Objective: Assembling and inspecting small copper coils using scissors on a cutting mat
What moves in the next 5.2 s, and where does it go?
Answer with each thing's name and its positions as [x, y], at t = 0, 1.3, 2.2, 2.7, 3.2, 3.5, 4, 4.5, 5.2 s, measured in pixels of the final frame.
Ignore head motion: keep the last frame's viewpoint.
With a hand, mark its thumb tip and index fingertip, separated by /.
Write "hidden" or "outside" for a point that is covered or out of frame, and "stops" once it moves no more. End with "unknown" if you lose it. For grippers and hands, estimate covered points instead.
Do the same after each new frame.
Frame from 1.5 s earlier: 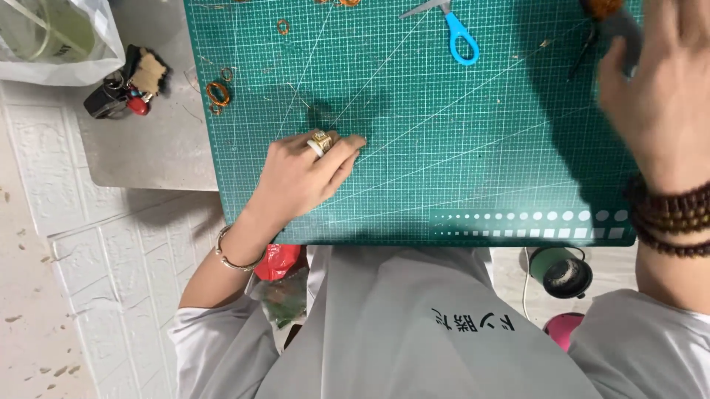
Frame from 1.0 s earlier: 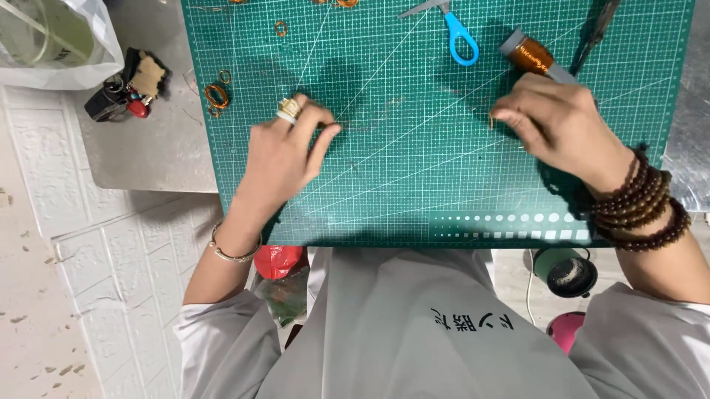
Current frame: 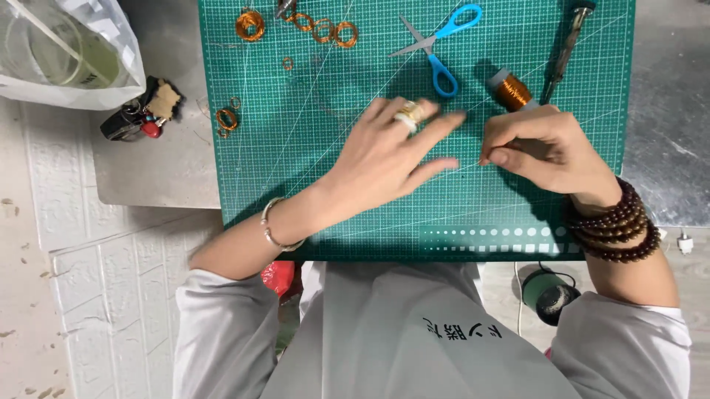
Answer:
thin copper wire strand: [480, 163] [504, 60] [370, 103] [372, 98] [380, 92] [380, 95] [368, 94] [370, 94] [338, 41]
left hand: [454, 163]/[448, 121] [293, 105]/[286, 107] [343, 115]/[348, 103] [354, 113]/[365, 103] [361, 106]/[371, 94] [345, 95]/[368, 80] [309, 97]/[328, 83] [323, 110]/[321, 86] [217, 71]/[222, 63]

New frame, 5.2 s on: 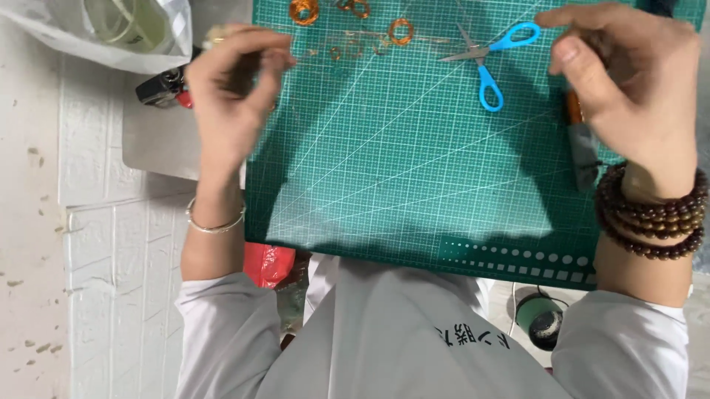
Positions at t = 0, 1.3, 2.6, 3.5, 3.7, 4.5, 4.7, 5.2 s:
thin copper wire strand: [410, 39] [502, 108] [467, 83] [535, 126] [531, 122] [525, 92] [549, 80] [536, 78]
left hand: [280, 51]/[288, 44] [281, 155]/[306, 165] [244, 110]/[261, 119] [514, 122]/[509, 130] [482, 102]/[475, 118] [437, 41]/[431, 53] [447, 53]/[449, 63] [480, 78]/[505, 68]
right hand: [556, 46]/[544, 20] [700, 88]/[681, 73] outside/[698, 76] [556, 139]/[549, 134] [571, 132]/[565, 130] [602, 111]/[598, 115] [608, 91]/[611, 72] [528, 162]/[523, 72]

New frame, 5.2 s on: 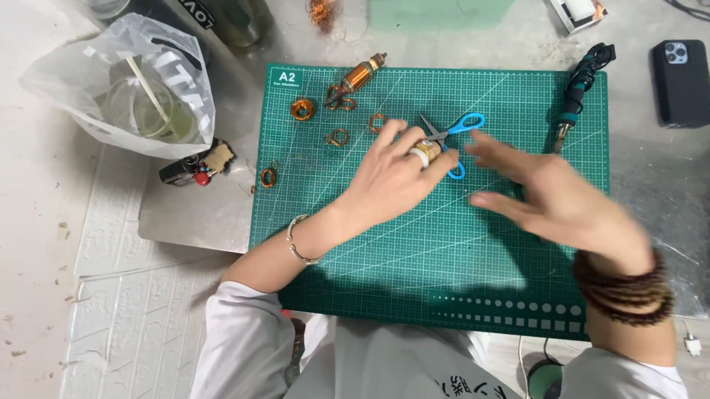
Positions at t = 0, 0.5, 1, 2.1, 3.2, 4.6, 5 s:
thin copper wire strand: [474, 156] [462, 155] [447, 148] [450, 166] [437, 181] [469, 132] [457, 140]
left hand: [434, 156]/[450, 149] [431, 169]/[428, 174] [435, 151]/[442, 142] [409, 171]/[425, 173] [408, 177]/[425, 181] [290, 127]/[303, 127] [246, 106]/[256, 110]
right hand: [476, 216]/[462, 152] [471, 161]/[464, 159] [455, 154]/[453, 152] [489, 153]/[491, 154] [461, 167]/[463, 174] [632, 136]/[641, 141] [612, 163]/[620, 171]

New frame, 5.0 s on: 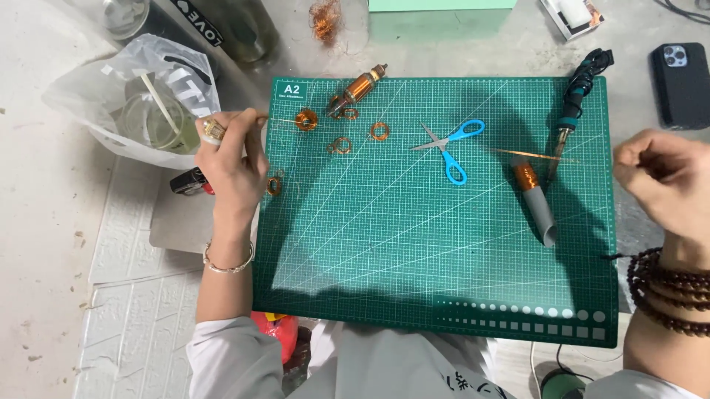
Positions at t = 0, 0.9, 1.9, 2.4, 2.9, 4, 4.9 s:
grey tube wound with copper wire: [535, 202] [535, 202] [535, 202] [535, 202] [535, 202] [535, 202] [505, 190]
thin copper wire strand: [455, 144] [436, 126] [447, 133] [442, 154] [435, 180] hidden hidden
left hand: [251, 116]/[261, 119] [250, 121]/[263, 125] [268, 149]/[282, 150] [330, 166]/[339, 164] [428, 183]/[431, 180] [487, 179]/[465, 187] [463, 198]/[460, 194]
right hand: [613, 165]/[621, 172] [638, 128]/[645, 129] [657, 135]/[656, 134] [681, 122]/[675, 111] [445, 188]/[432, 177] [432, 248]/[433, 255] [472, 216]/[486, 181]

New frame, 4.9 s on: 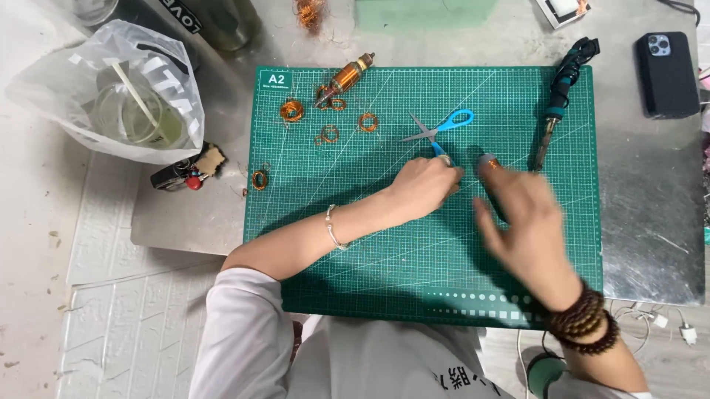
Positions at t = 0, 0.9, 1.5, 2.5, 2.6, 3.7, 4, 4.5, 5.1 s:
grey tube wound with copper wire: [495, 180] [578, 149] [502, 281] [565, 145] [579, 202] [507, 251] [541, 235] [491, 251] [515, 203]
thin copper wire strand: hidden [495, 160] [472, 217] hidden hidden [484, 203] [481, 194] [471, 215] [465, 194]
left hand: [453, 188]/[451, 185] [459, 195]/[465, 194] [468, 172]/[447, 190] [487, 213]/[468, 226] [483, 195]/[470, 210] [472, 186]/[463, 191] [469, 195]/[463, 197] [464, 195]/[451, 200] [451, 219]/[440, 215]
right hand: [464, 206]/[477, 171] [579, 141]/[569, 146] [498, 287]/[502, 275] [561, 166]/[577, 152] [571, 222]/[571, 190] [515, 248]/[505, 234] [536, 241]/[525, 219] [500, 248]/[492, 235] [511, 210]/[532, 197]

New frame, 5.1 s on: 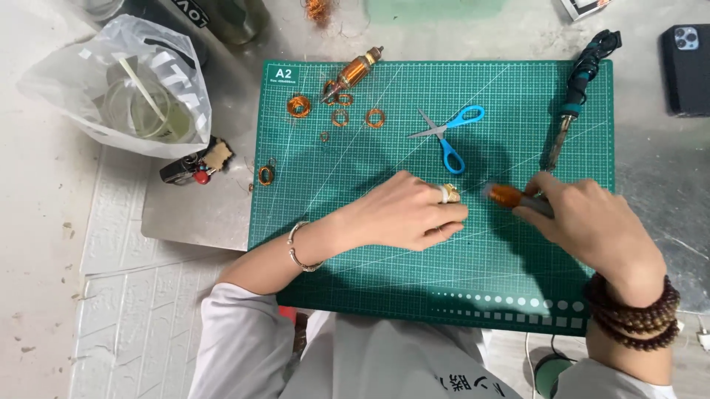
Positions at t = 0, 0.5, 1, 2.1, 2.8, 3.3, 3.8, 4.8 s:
grey tube wound with copper wire: [526, 203] [568, 201] [529, 278] [489, 165] [495, 171] [496, 173] [497, 172] [505, 153]
thin copper wire strand: [474, 194] [475, 207] [477, 222] [461, 165] [464, 166] hidden hidden hidden
left hand: [458, 219]/[447, 215] [469, 195]/[465, 202] [472, 199]/[464, 197] [453, 175]/[459, 177] [452, 166]/[459, 164] [449, 187]/[447, 179] [446, 180]/[441, 162] [476, 157]/[482, 150]
right hand: [522, 211]/[544, 198] [565, 219]/[552, 192] [535, 276]/[521, 259] [489, 179]/[485, 137] [477, 168]/[482, 165] [478, 164]/[510, 135] [478, 170]/[504, 127] [493, 156]/[490, 155]

